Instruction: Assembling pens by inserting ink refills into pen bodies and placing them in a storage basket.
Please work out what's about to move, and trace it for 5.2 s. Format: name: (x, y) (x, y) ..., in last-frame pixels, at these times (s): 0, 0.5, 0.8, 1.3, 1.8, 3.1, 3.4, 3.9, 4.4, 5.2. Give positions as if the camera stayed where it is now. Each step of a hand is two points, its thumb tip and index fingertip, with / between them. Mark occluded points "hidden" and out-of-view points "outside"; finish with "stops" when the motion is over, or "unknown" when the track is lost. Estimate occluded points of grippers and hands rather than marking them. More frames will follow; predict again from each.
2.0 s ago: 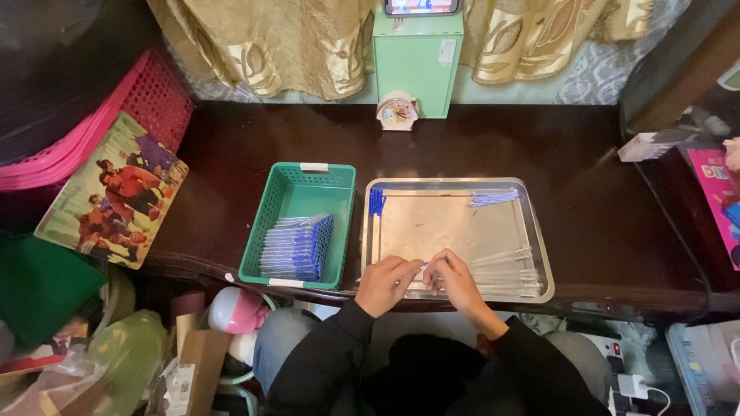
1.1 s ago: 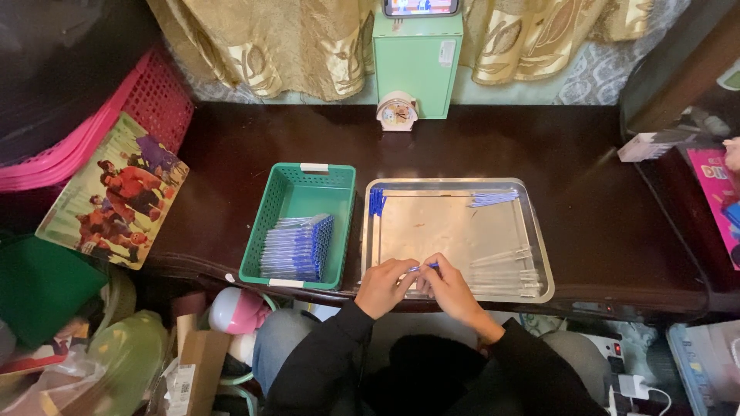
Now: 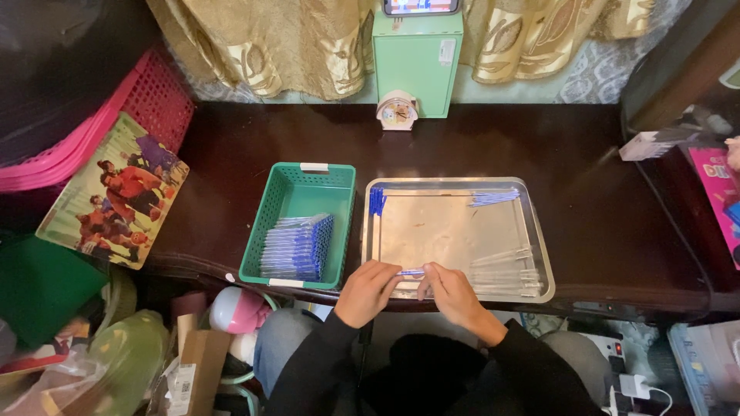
clear pen body: (400, 274) (339, 260) (295, 241) (297, 239) (296, 238) (297, 239) (296, 239) hidden hidden hidden
blue pen cap: (413, 273) (354, 261) hidden hidden hidden hidden hidden hidden hidden hidden
left hand: (400, 276)/(403, 271) (325, 266)/(337, 256) (287, 245)/(290, 239) (285, 247)/(291, 242) (286, 248)/(290, 243) (284, 247)/(287, 247) (283, 248)/(287, 246) (435, 263)/(437, 252) (493, 275)/(491, 264) (485, 257)/(492, 259)
right hand: (429, 264)/(420, 290) (416, 284)/(401, 281) (413, 285)/(401, 283) (413, 284)/(402, 285) (411, 284)/(401, 288) (412, 287)/(403, 292) (414, 286)/(405, 292) (467, 250)/(454, 252) (482, 254)/(470, 251) (474, 253)/(463, 255)

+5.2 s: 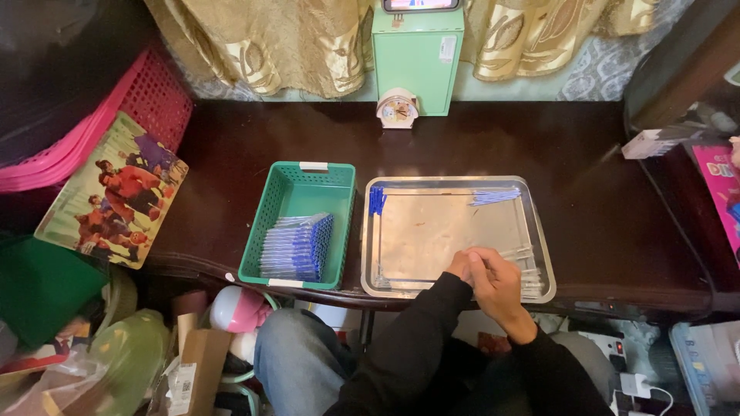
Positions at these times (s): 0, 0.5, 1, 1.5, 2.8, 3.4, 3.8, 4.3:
clear pen body: hidden hidden (428, 235) (389, 242) (385, 241) (386, 240) (394, 244) (395, 243)
left hand: (484, 256)/(491, 257) (476, 261)/(484, 254) (418, 241)/(427, 237) (384, 251)/(393, 241) (388, 247)/(391, 239) (385, 246)/(392, 243) (392, 251)/(397, 249) (392, 250)/(397, 248)
right hand: (472, 252)/(460, 255) (475, 253)/(462, 254) (433, 268)/(428, 262) (410, 280)/(403, 270) (371, 270)/(380, 263) (409, 232)/(406, 220) (423, 223)/(422, 217) (421, 227)/(422, 222)

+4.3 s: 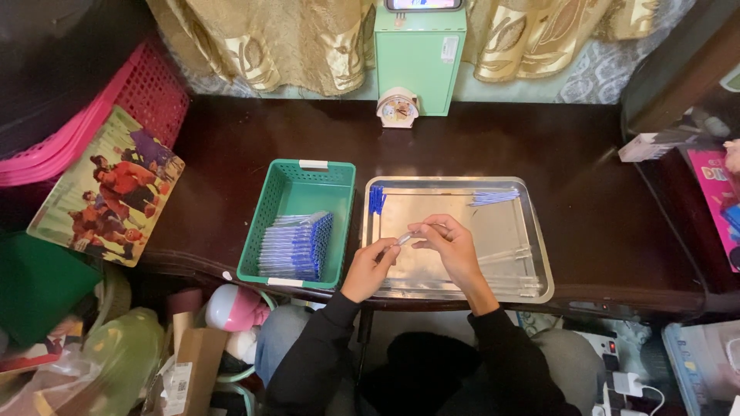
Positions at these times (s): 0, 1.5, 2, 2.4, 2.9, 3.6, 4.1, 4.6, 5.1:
blue ink refill: hidden hidden hidden hidden (495, 202) (489, 201) (444, 228) (423, 243) (424, 243)
right hand: (425, 227)/(426, 222) (511, 208)/(511, 200) (505, 210)/(506, 207) (506, 209)/(505, 204) (506, 207)/(505, 206) (503, 213)/(503, 206) (454, 229)/(442, 228) (441, 240)/(428, 241) (433, 247)/(426, 238)

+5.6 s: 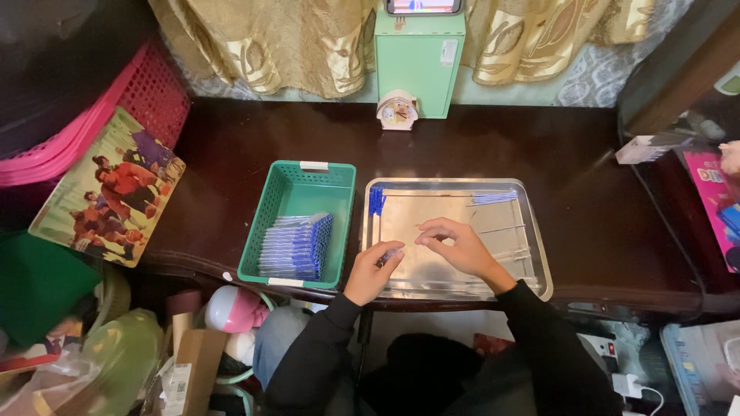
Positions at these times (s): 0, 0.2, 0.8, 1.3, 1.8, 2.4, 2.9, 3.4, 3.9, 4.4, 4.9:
blue pen cap: hidden hidden (380, 205) (383, 209) (388, 216) (409, 236) (412, 245) (411, 249) (408, 251) (403, 258) (400, 260)
right hand: (424, 243)/(419, 228) (416, 230)/(409, 221) (390, 209)/(385, 203) (391, 210)/(388, 206) (396, 216)/(398, 213) (420, 240)/(420, 237) (427, 247)/(423, 246) (425, 249)/(420, 250) (423, 249)/(418, 248) (414, 256)/(406, 254) (409, 260)/(401, 255)

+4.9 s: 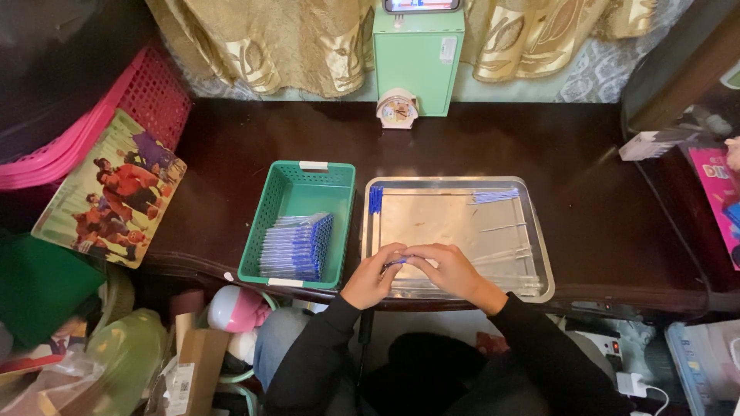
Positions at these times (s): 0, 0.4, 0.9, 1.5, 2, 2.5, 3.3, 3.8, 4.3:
clear pen body: (392, 261) (392, 261) (363, 265) (295, 243) (295, 242) (295, 242) (295, 242) hidden hidden
blue pen cap: (400, 260) (400, 260) (378, 265) hidden hidden hidden hidden hidden hidden
left hand: (397, 266)/(406, 248) (398, 265)/(403, 249) (357, 270)/(364, 261) (287, 249)/(291, 244) (286, 251)/(289, 247) (286, 252)/(288, 249) (286, 252)/(286, 250) (356, 255)/(357, 251) (482, 255)/(481, 243)
right hand: (409, 260)/(401, 255) (409, 258)/(402, 253) (394, 279)/(389, 263) (396, 274)/(389, 269) (398, 273)/(391, 271) (399, 274)/(392, 273) (403, 271)/(393, 271) (440, 234)/(433, 232) (480, 215)/(473, 214)

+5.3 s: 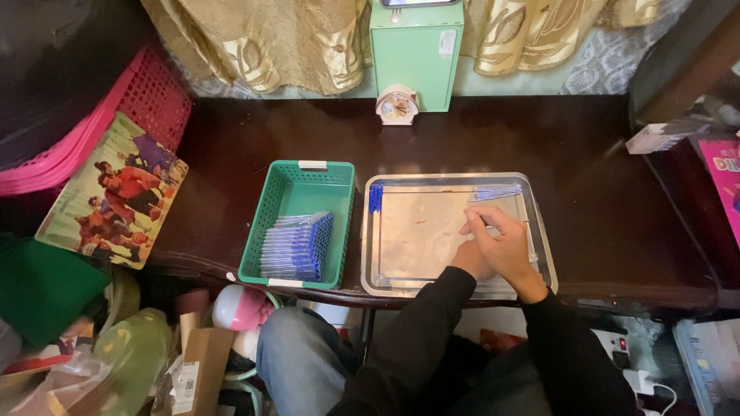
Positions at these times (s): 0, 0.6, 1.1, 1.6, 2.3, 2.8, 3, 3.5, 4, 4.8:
clear pen body: hidden (429, 233) (375, 241) (369, 248) (375, 253) (374, 253) (371, 250) (371, 250) (374, 251) (374, 260)
left hand: (500, 256)/(497, 252) (407, 251)/(420, 237) (377, 246)/(386, 234) (371, 253)/(377, 241) (378, 257)/(384, 247) (376, 258)/(382, 248) (374, 257)/(378, 247) (373, 256)/(380, 247) (377, 260)/(378, 249) (382, 271)/(382, 273)
right hand: (470, 214)/(463, 212) (466, 214)/(459, 213) (405, 269)/(398, 263) (392, 282)/(384, 275) (387, 289)/(387, 279) (389, 285)/(389, 281) (389, 282)/(389, 280) (387, 273)/(390, 275) (389, 270)/(387, 271) (389, 261)/(391, 268)

